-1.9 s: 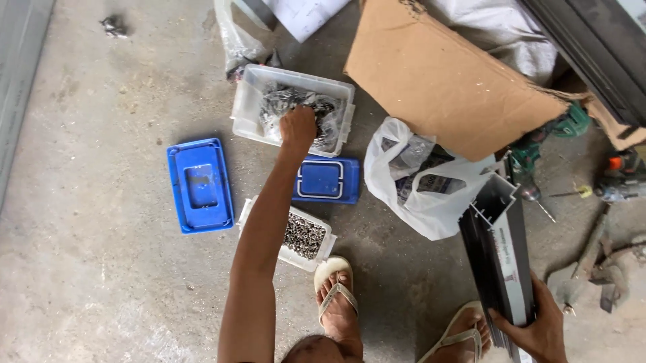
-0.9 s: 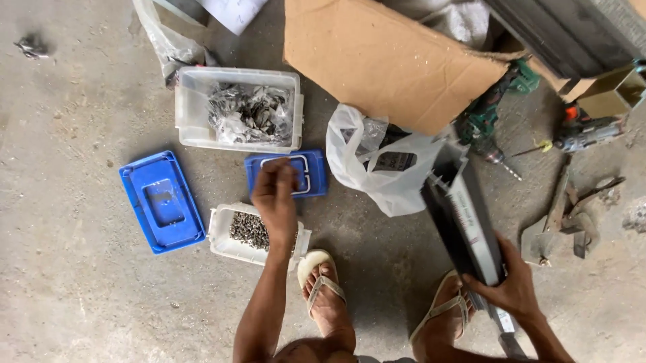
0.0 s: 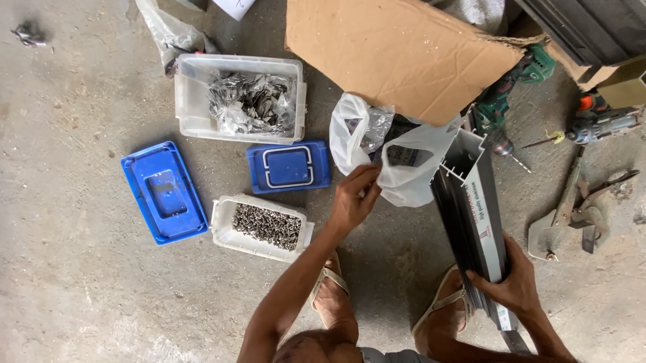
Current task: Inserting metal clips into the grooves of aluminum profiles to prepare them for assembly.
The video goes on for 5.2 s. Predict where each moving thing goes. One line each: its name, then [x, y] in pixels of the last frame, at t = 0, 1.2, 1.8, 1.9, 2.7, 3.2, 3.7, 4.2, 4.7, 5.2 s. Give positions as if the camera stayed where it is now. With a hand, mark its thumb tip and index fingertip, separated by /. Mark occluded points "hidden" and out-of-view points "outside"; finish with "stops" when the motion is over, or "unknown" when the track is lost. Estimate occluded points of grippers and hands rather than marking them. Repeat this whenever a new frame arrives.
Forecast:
black aluminum profile with white label: [482, 247] [471, 249] [455, 248] [455, 247] [457, 244] [455, 243] [456, 242] [452, 243] [457, 247] [542, 208]
small metal clip: [376, 171] [377, 174] [388, 194] [388, 193] [373, 188] [389, 189] [390, 191] [390, 191] hidden hidden
left hand: [380, 181]/[385, 171] [370, 183]/[371, 159] [380, 193]/[391, 191] [378, 191]/[389, 189] [373, 189]/[368, 183] [380, 191]/[374, 189] [389, 201]/[387, 189] [385, 199]/[383, 183] [263, 106]/[267, 106] [245, 102]/[250, 109]
right hand: [471, 273]/[497, 227] [465, 276]/[488, 227] [456, 281]/[476, 227] [456, 282]/[477, 227] [457, 280]/[478, 227] [455, 280]/[477, 227] [455, 280]/[475, 227] [456, 275]/[474, 225] [457, 274]/[478, 226] [512, 272]/[541, 243]

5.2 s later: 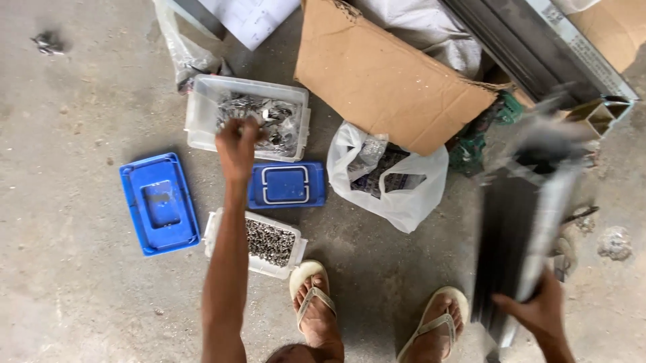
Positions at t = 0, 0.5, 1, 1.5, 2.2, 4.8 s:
black aluminum profile with white label: [520, 237] outside outside outside outside outside
small metal clip: [257, 126] [397, 252] [506, 278] [513, 274] [512, 275] [535, 266]
left hand: [257, 122]/[260, 130] [391, 255]/[391, 252] [499, 273]/[499, 273] [510, 269]/[506, 268] [508, 269]/[505, 270] [476, 249]/[475, 229]
right hand: [495, 297]/[520, 269] [643, 301]/[639, 303] outside outside outside outside

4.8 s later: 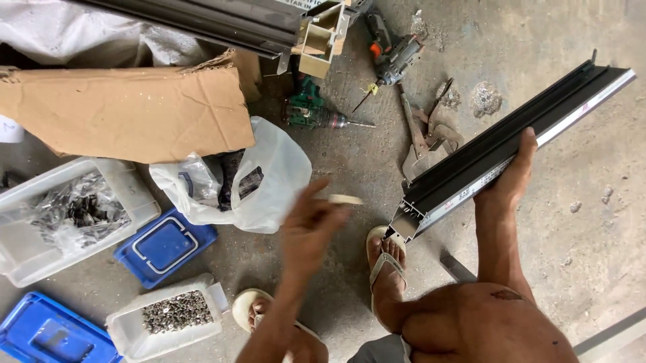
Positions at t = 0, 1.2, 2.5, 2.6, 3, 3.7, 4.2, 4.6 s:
black aluminum profile with white label: [510, 149] [515, 150] [473, 164] [470, 154] [478, 159] [484, 135] [494, 129] [493, 123]
small metal clip: [593, 55] [600, 68] hidden hidden hidden [546, 6] outside outside
small metal clip: [404, 187] [408, 178] [400, 210] [397, 214] [402, 218] [393, 220] [391, 228] [389, 232]
small metal clip: [345, 200] [391, 220] [399, 251] [397, 254] [401, 256] [394, 256] [395, 259] [394, 263]
white plastic bag of parts: [234, 178] [234, 178] [234, 178] [234, 178] [254, 179] [249, 172] [240, 177] [240, 177]
left hand: [338, 212]/[328, 194] [385, 226]/[388, 227] [198, 203]/[209, 194] [214, 209]/[224, 202] [332, 187]/[338, 166] [294, 163]/[294, 167] [253, 184]/[257, 174] [279, 160]/[282, 158]
right hand: [529, 130]/[508, 132] [534, 132]/[513, 134] [496, 130]/[482, 123] [492, 132]/[477, 120] [496, 141]/[489, 132] [489, 139]/[480, 139] [488, 138]/[473, 142] [485, 140]/[472, 141]

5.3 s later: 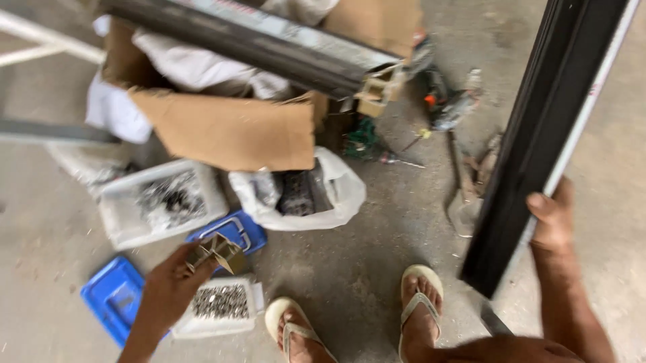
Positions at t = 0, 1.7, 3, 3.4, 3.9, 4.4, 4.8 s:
black aluminum profile with white label: [545, 131] [258, 262] [272, 240] [295, 217] [265, 191] [180, 180] [154, 192]
brass-colored corner connector: [217, 254] [128, 255] [152, 172] [172, 127] [146, 85] hidden hidden
brass-colored corner connector: hidden hidden hidden hidden [225, 297] [239, 329] [244, 313]
left hand: [215, 263]/[206, 244] [187, 296]/[193, 281] [340, 175]/[334, 171] [302, 206]/[301, 194] [211, 306]/[219, 290] [213, 341]/[235, 309] [248, 337]/[241, 305]
right hand: [527, 198]/[524, 163] [277, 299]/[267, 236] [289, 277]/[282, 221] [307, 257]/[309, 211] [274, 239]/[282, 201] [167, 195]/[181, 169] [129, 197]/[146, 172]

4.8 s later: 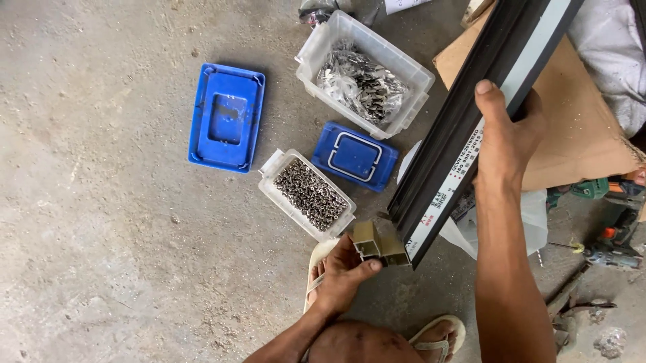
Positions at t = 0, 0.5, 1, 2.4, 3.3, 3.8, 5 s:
black aluminum profile with white label: [490, 101] [490, 91] [508, 95] [453, 174] [570, 177] outside outside
brass-colored corner connector: [378, 243] [370, 234] [385, 236] [442, 326] outside outside outside
left hand: [375, 266]/[370, 232] [358, 252]/[364, 223] [391, 260]/[388, 217] [393, 236]/[405, 205] [493, 252]/[482, 198] [351, 216]/[348, 202] unknown
right hand: [484, 86]/[494, 76] [495, 69]/[505, 65] [513, 67]/[517, 63] [440, 198]/[459, 159] [605, 278]/[624, 206] outside outside

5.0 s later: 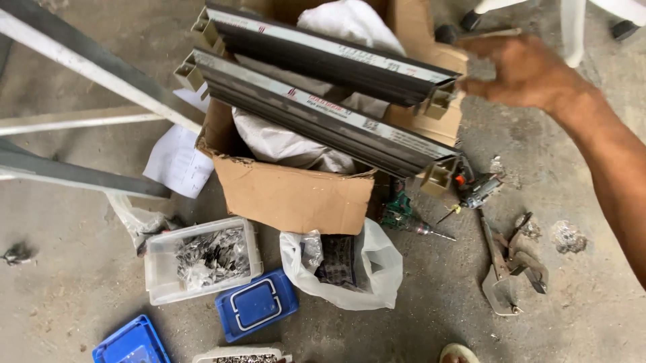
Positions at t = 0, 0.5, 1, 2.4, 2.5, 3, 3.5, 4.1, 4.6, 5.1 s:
right hand: [457, 89]/[455, 41] [459, 96]/[465, 65] [521, 225]/[519, 201] [495, 302]/[496, 282] [494, 305]/[492, 286] [484, 309]/[479, 287] [484, 310]/[478, 291] [490, 302]/[492, 284] [497, 306]/[478, 290] [493, 304]/[492, 285]

